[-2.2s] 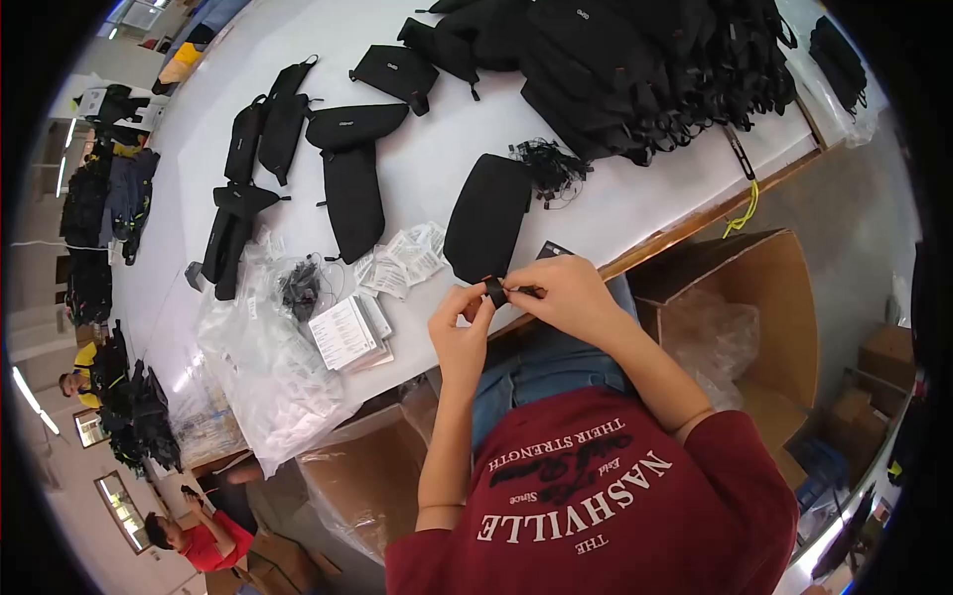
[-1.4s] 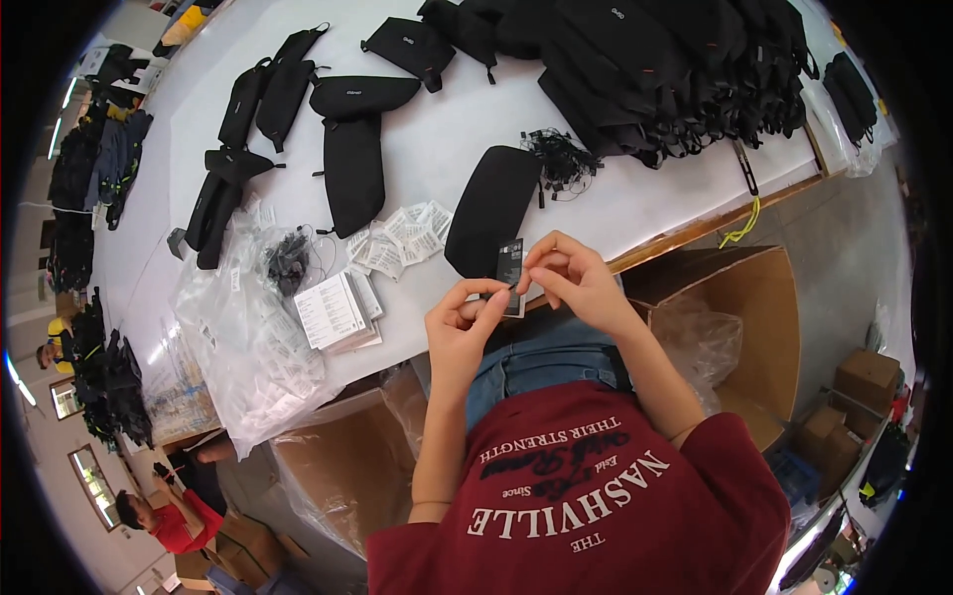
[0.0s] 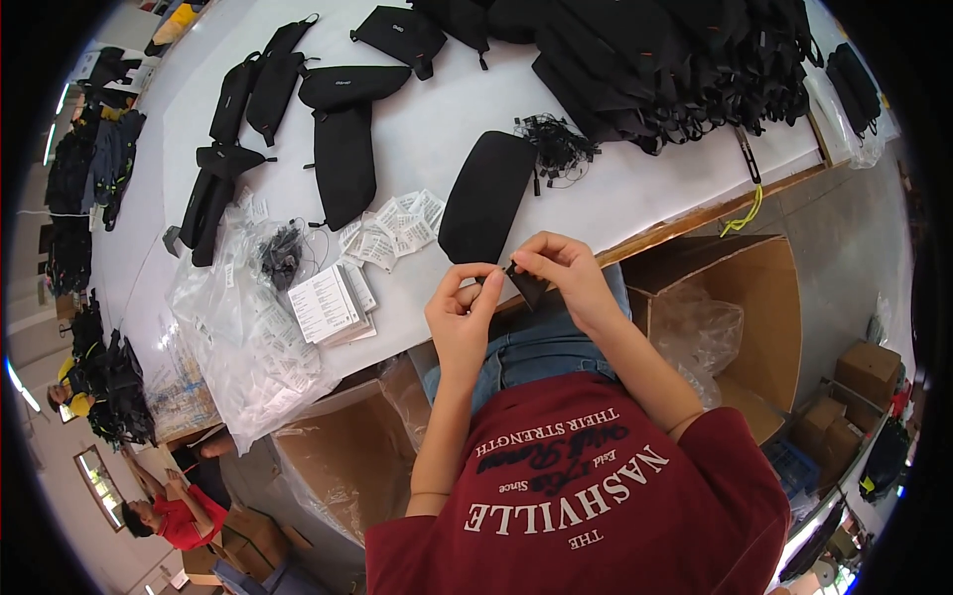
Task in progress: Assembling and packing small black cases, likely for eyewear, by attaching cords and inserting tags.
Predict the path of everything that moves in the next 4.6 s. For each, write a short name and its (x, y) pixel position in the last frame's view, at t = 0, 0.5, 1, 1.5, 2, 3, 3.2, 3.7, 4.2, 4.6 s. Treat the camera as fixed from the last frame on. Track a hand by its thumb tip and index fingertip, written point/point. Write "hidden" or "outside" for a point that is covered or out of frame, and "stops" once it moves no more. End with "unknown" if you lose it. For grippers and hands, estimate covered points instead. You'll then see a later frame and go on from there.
black zippered pouch: (487, 198) (487, 198) (490, 208) (495, 225) (501, 250) (493, 281) (487, 278) (483, 291) (487, 278) (500, 267)
black and white hang tag: (529, 287) (527, 291) (532, 321) (578, 347) hidden hidden hidden hidden (552, 303) (565, 310)
left hand: (498, 273)/(496, 272) (501, 279)/(497, 277) (505, 306)/(505, 302) (539, 343)/(549, 332) (484, 298)/(491, 284) (492, 322)/(502, 310) (492, 324)/(500, 309) (482, 335)/(493, 315) (484, 322)/(488, 296) (484, 307)/(490, 292)
right hand: (519, 258)/(517, 262) (511, 269)/(512, 269) (511, 300)/(516, 304) (527, 223)/(528, 237) (537, 282)/(549, 275) (522, 298)/(533, 290) (517, 299)/(528, 291) (512, 311)/(521, 304) (482, 256)/(490, 244) (559, 328)/(569, 288)

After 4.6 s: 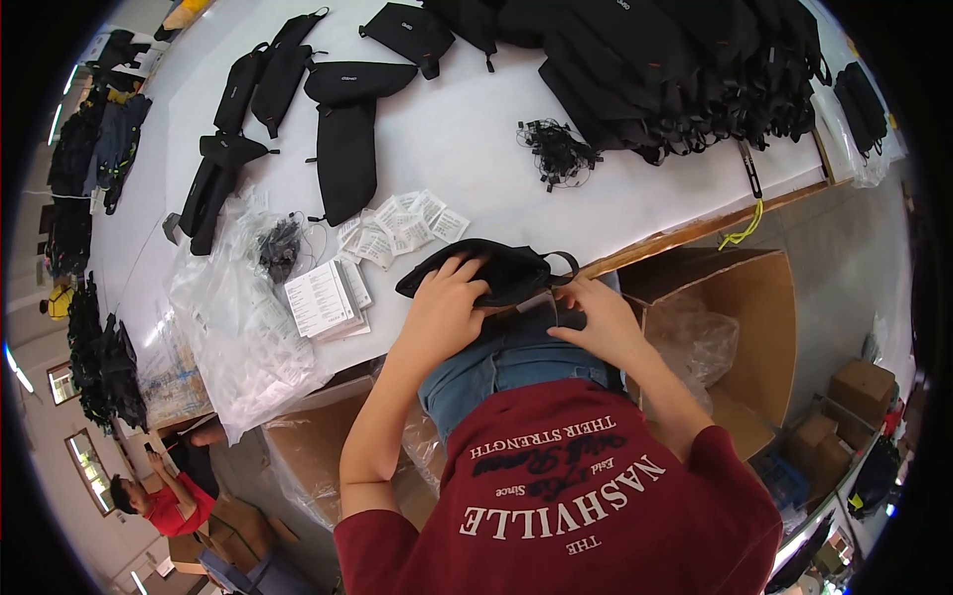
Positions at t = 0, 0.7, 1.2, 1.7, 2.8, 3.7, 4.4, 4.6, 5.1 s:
black zippered pouch: (494, 271) (498, 261) (489, 263) (473, 268) (455, 268) (461, 273) (420, 279) (408, 283) (450, 273)
black and white hang tag: (557, 315) (612, 314) (660, 190) (606, 141) hidden hidden hidden hidden hidden
left hand: (477, 310)/(483, 295) (498, 298)/(505, 259) (502, 297)/(505, 266) (455, 318)/(458, 300) (450, 303)/(442, 275) (411, 230)/(398, 223) (393, 300)/(393, 268) (409, 286)/(423, 260) (463, 289)/(452, 260)
right hand: (551, 333)/(562, 294) (592, 313)/(596, 301) (700, 231)/(647, 197) (614, 140)/(597, 148) (476, 278)/(500, 257) (499, 281)/(526, 262) (460, 296)/(481, 285) (449, 281)/(465, 280) (490, 241)/(487, 213)

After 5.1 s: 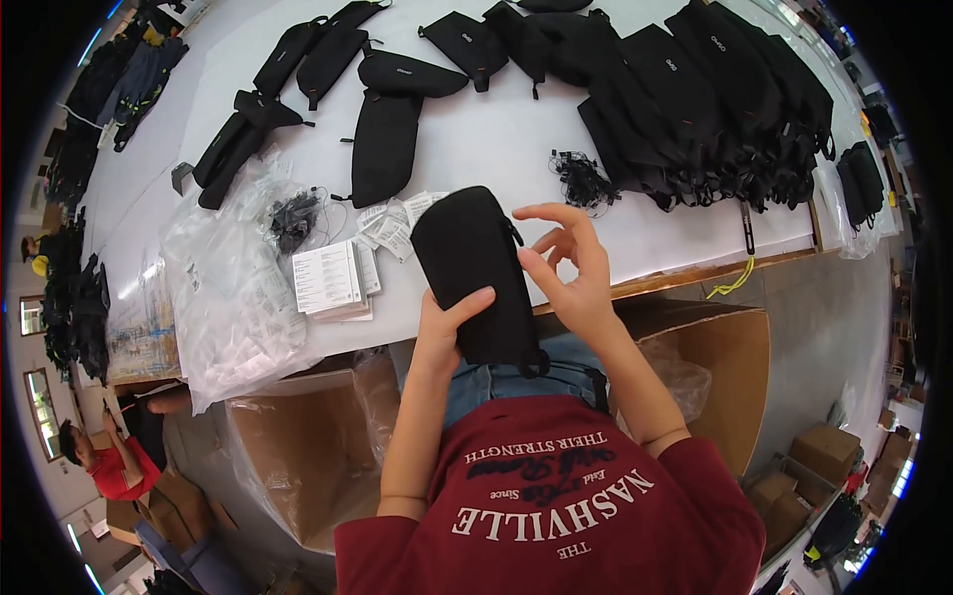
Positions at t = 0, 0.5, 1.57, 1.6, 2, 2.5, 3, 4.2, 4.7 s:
black zippered pouch: (474, 274) (497, 291) (454, 245) (465, 253) (497, 290) (573, 259) (884, 166) (861, 174) (861, 174)
black and white hang tag: (325, 277) (325, 277) (325, 277) (325, 277) (325, 277) (325, 277) (320, 272) (314, 273) (295, 257)
left hand: (485, 289)/(476, 262) (499, 302)/(503, 282) (442, 252)/(467, 244) (443, 252)/(466, 239) (437, 296)/(389, 235) (406, 268)/(404, 235) (346, 268)/(308, 255) (341, 268)/(283, 258) (331, 256)/(262, 252)
right hand: (527, 247)/(530, 221) (542, 225)/(549, 217) (513, 349)/(484, 313) (512, 350)/(476, 308) (557, 315)/(541, 260) (633, 292)/(618, 258) (882, 199)/(889, 198) (595, 227)/(595, 219) (613, 218)/(620, 215)

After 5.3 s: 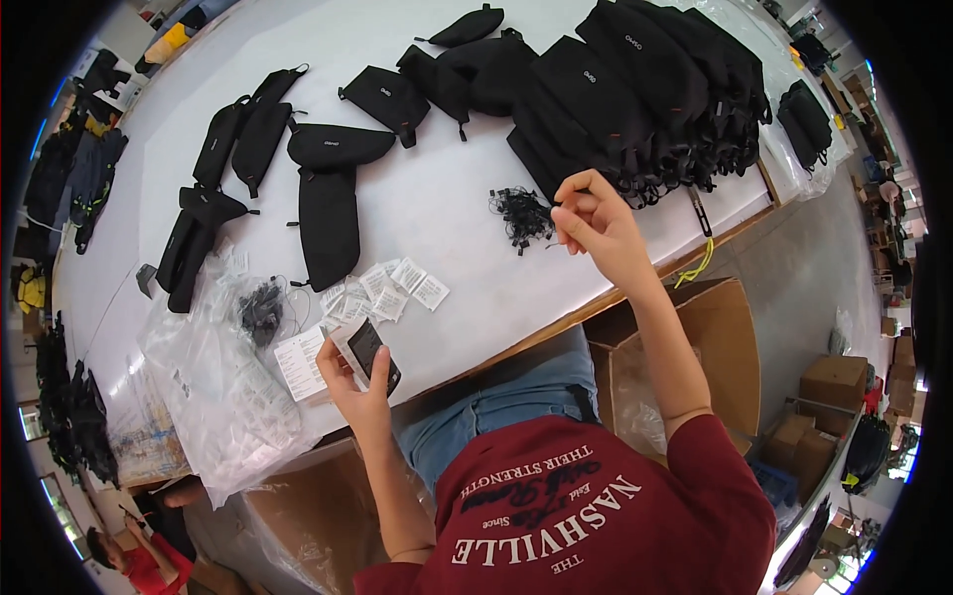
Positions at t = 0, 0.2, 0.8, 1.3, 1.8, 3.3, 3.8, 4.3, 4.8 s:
black zippered pouch: (387, 98) (387, 98) (387, 98) (387, 98) (387, 98) (387, 98) (387, 98) (484, 187) (509, 246)
black and white hang tag: (368, 354) (382, 355) (403, 352) (419, 348) (424, 352) (492, 401) (495, 346) (524, 306) (527, 313)
thin black tag cord: (557, 238) (552, 256) (556, 256) (556, 248) (584, 215) (486, 365) (521, 325) (534, 283) (521, 296)
left hand: (382, 350)/(338, 333) (395, 352)/(352, 331) (415, 354)/(373, 327) (432, 353)/(389, 323) (436, 355)/(399, 330) (472, 368)/(472, 367) (422, 146)/(405, 146) (474, 227)/(469, 220) (501, 311)/(505, 301)
right hand: (556, 210)/(558, 202) (554, 251)/(553, 243) (580, 286)/(583, 277) (564, 246)/(569, 242) (592, 185)/(594, 185) (490, 371)/(491, 366) (509, 354)/(516, 358) (530, 304)/(528, 305) (521, 320)/(516, 309)

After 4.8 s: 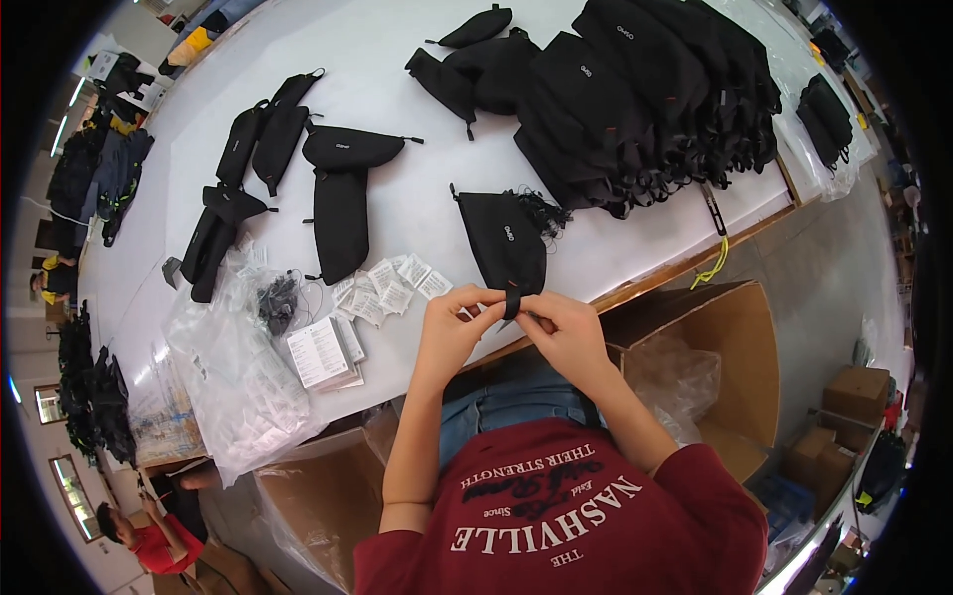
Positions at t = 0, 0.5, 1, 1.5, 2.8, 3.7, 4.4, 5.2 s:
black zippered pouch: (503, 242) (488, 254) (480, 262) (477, 264) (486, 294) (465, 332) (458, 334) (456, 335)
black and white hang tag: (521, 309) (519, 317) (516, 337) (514, 340) hidden hidden hidden (526, 358)
thin black tag cord: (519, 292) (500, 308) (519, 315) (515, 316) hidden hidden hidden hidden
left hand: (502, 306)/(507, 297) (469, 310)/(469, 307) (502, 322)/(505, 316) (501, 320)/(503, 316) (506, 326)/(501, 305) (477, 368)/(486, 347) (469, 371)/(479, 352) (478, 378)/(491, 354)
right hand: (521, 316)/(516, 305) (537, 311)/(542, 302) (532, 306)/(530, 308) (524, 312)/(519, 310) (533, 299)/(533, 290) (509, 339)/(504, 329) (502, 345)/(499, 333) (453, 309)/(446, 305)

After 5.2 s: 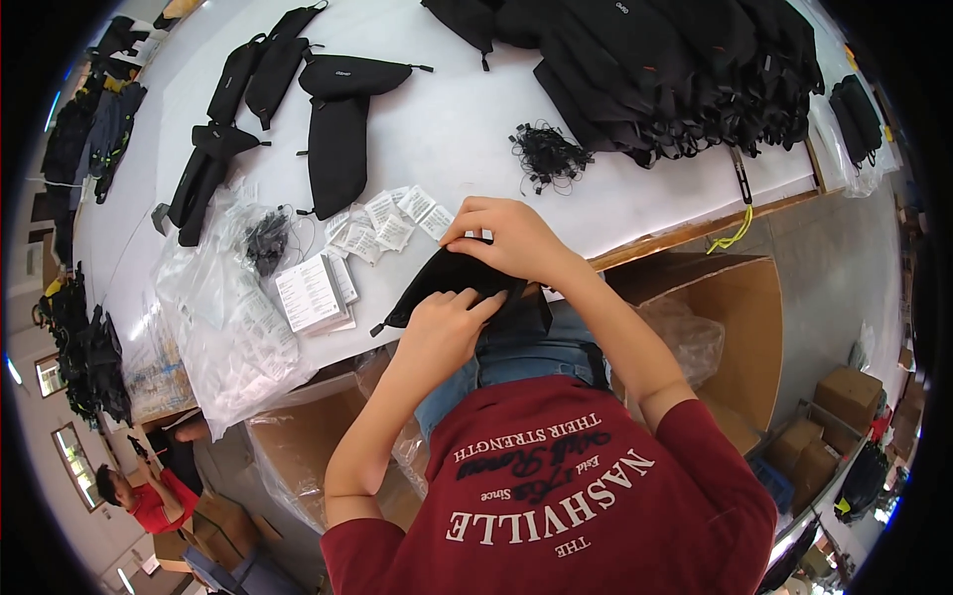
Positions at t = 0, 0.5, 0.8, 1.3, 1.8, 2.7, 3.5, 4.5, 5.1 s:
black and white hang tag: (533, 311) (533, 311) (557, 308) (559, 316) (557, 240) (554, 237) (618, 227) (603, 200) (597, 189)
thin black tag cord: hidden hidden hidden (546, 275) (558, 244) (580, 186) (572, 255) (584, 241) (569, 239)
left hand: (480, 325)/(496, 300) (490, 312)/(492, 278) (494, 306)/(493, 275) (484, 289)/(482, 271) (481, 289)/(483, 268) (483, 288)/(483, 268) (472, 296)/(483, 265) (471, 298)/(483, 265) (482, 290)/(481, 269)
right hand: (458, 248)/(451, 243) (571, 251)/(577, 229) (565, 305)/(583, 286) (545, 333)/(538, 321) (594, 233)/(595, 257) (569, 235)/(577, 226) (637, 213)/(649, 189) (600, 197)/(585, 203) (590, 183)/(583, 193)

